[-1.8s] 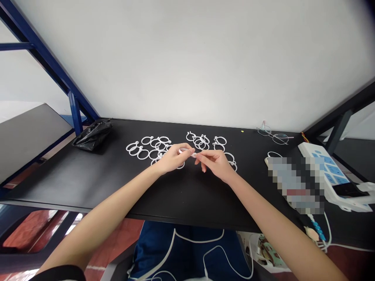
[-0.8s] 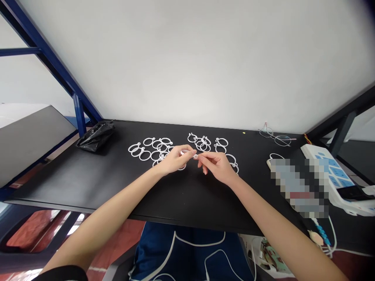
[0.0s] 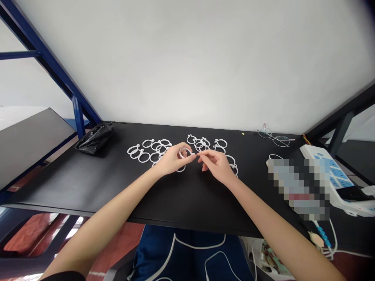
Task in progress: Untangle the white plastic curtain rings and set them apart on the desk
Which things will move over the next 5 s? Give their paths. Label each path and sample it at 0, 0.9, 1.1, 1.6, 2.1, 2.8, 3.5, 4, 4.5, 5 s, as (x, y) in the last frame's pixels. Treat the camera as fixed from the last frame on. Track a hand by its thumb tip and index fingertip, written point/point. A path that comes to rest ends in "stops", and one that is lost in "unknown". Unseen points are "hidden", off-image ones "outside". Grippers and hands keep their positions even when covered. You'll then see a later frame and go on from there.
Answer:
white plastic curtain ring: hidden (204, 153) (207, 152) (208, 147) (198, 157) (204, 155) (197, 157) (193, 160) (190, 164) (189, 164)
left hand: (195, 156)/(191, 154) (192, 165)/(184, 157) (192, 163)/(184, 156) (190, 154)/(185, 153) (191, 157)/(190, 156) (188, 159)/(187, 160) (194, 166)/(200, 150) (194, 168)/(200, 158) (191, 164)/(193, 164) (187, 165)/(187, 166)
right hand: (201, 155)/(198, 158) (205, 160)/(202, 157) (206, 162)/(203, 160) (208, 155)/(207, 158) (203, 160)/(202, 163) (203, 158)/(201, 160) (196, 163)/(195, 168) (193, 166)/(193, 171) (192, 170)/(191, 164) (191, 168)/(191, 169)

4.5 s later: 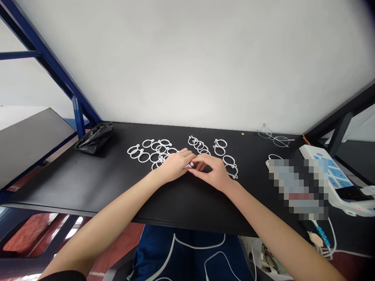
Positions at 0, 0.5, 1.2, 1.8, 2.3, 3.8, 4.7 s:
white plastic curtain ring: (205, 155) (205, 155) (205, 155) (205, 155) (205, 156) (205, 160) (200, 161)
left hand: (190, 164)/(193, 164) (187, 165)/(187, 166) (183, 165)/(182, 168) (189, 159)/(187, 160) (196, 161)/(187, 159) (191, 157)/(184, 162) (195, 160)/(193, 161)
right hand: (192, 170)/(191, 164) (191, 168)/(191, 168) (190, 170)/(189, 173) (197, 159)/(194, 157) (197, 162)/(195, 159) (202, 161)/(195, 161) (196, 164)/(192, 166)

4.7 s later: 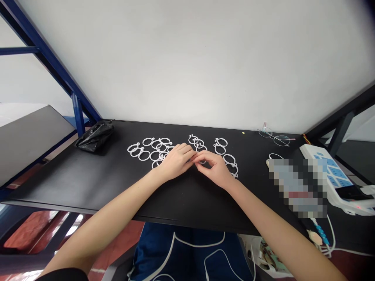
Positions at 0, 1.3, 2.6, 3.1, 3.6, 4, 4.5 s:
white plastic curtain ring: (200, 159) (192, 160) (195, 159) (196, 160) (196, 158) (195, 159) (193, 157)
left hand: (195, 159)/(194, 160) (194, 154)/(193, 158) (196, 163)/(201, 158) (195, 156)/(205, 156) (195, 160)/(203, 157) stops
right hand: (197, 163)/(193, 164) (200, 158)/(197, 161) (198, 159)/(197, 156) (199, 157)/(200, 157) (199, 157)/(198, 160) (199, 156)/(200, 159) (201, 153)/(203, 156)

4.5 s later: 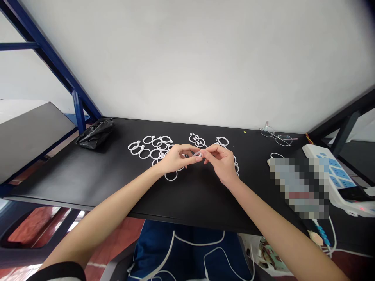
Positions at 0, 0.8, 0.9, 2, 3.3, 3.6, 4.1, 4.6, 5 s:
white plastic curtain ring: (194, 155) (191, 152) (188, 149) hidden hidden hidden hidden hidden hidden
white plastic curtain ring: hidden hidden hidden (204, 153) (202, 149) (201, 151) (199, 154) (198, 150) (192, 147)
left hand: (202, 159)/(202, 154) (199, 152)/(198, 152) (196, 149)/(196, 149) (191, 155)/(188, 150) (205, 155)/(205, 146) (205, 156)/(204, 150) (207, 156)/(200, 156) (203, 151)/(201, 151) (196, 140)/(198, 148)
right hand: (202, 152)/(203, 155) (205, 148)/(204, 150) (209, 145)/(207, 147) (203, 157)/(202, 161) (212, 151)/(211, 142) (210, 151)/(207, 146) (208, 150)/(206, 150) (208, 149)/(207, 149) (201, 152)/(201, 152)

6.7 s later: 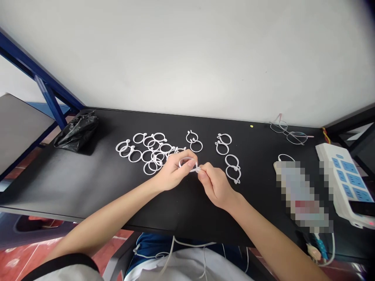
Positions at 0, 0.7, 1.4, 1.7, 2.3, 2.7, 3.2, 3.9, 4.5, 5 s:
white plastic curtain ring: (187, 164) (187, 163) (186, 163) (185, 160) (181, 150) (186, 151) stops
white plastic curtain ring: (196, 146) (196, 146) (196, 146) (196, 146) (197, 147) (201, 156) (200, 153) (195, 169) stops
left hand: (196, 159)/(195, 167) (196, 160)/(194, 167) (196, 161)/(192, 168) (195, 162)/(191, 159) (191, 156)/(186, 151) (191, 156)/(187, 149) (192, 154)/(195, 149) (196, 165)/(197, 173) (193, 165)/(190, 175) (196, 172)/(200, 162)
right hand: (200, 171)/(202, 181) (199, 171)/(203, 181) (200, 172)/(205, 182) (201, 164)/(205, 175) (196, 163)/(192, 156) (199, 161)/(199, 164) (201, 162)/(199, 162) (190, 178)/(190, 188) (197, 170)/(196, 174) (195, 173)/(194, 167)

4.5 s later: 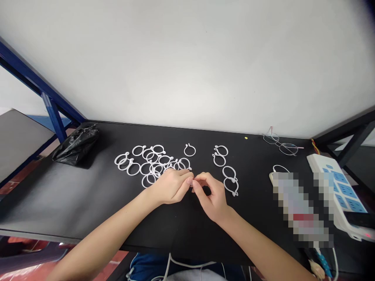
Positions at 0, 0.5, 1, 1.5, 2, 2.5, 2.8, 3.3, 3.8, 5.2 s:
white plastic curtain ring: (192, 183) (192, 182) (187, 176) (184, 179) (185, 179) (185, 180) (184, 166) (199, 186) stops
white plastic curtain ring: (190, 151) (190, 151) (190, 151) (190, 151) (190, 151) (190, 151) (190, 151) (190, 151) (190, 151) (198, 153)
left hand: (191, 178)/(187, 188) (194, 185)/(197, 174) (196, 190)/(196, 166) (195, 188)/(190, 172) (194, 187)/(191, 174) (195, 189)/(192, 177) (188, 164)/(183, 161) (193, 167)/(191, 160) (197, 166)/(199, 159) (196, 173)/(203, 165)
right hand: (195, 183)/(193, 186) (192, 185)/(191, 180) (198, 184)/(195, 181) (198, 185)/(193, 183) (198, 185)/(193, 185) (198, 187)/(193, 187) (206, 180)/(199, 171) (207, 183)/(200, 179) (211, 187)/(203, 180) (203, 172)/(201, 163)

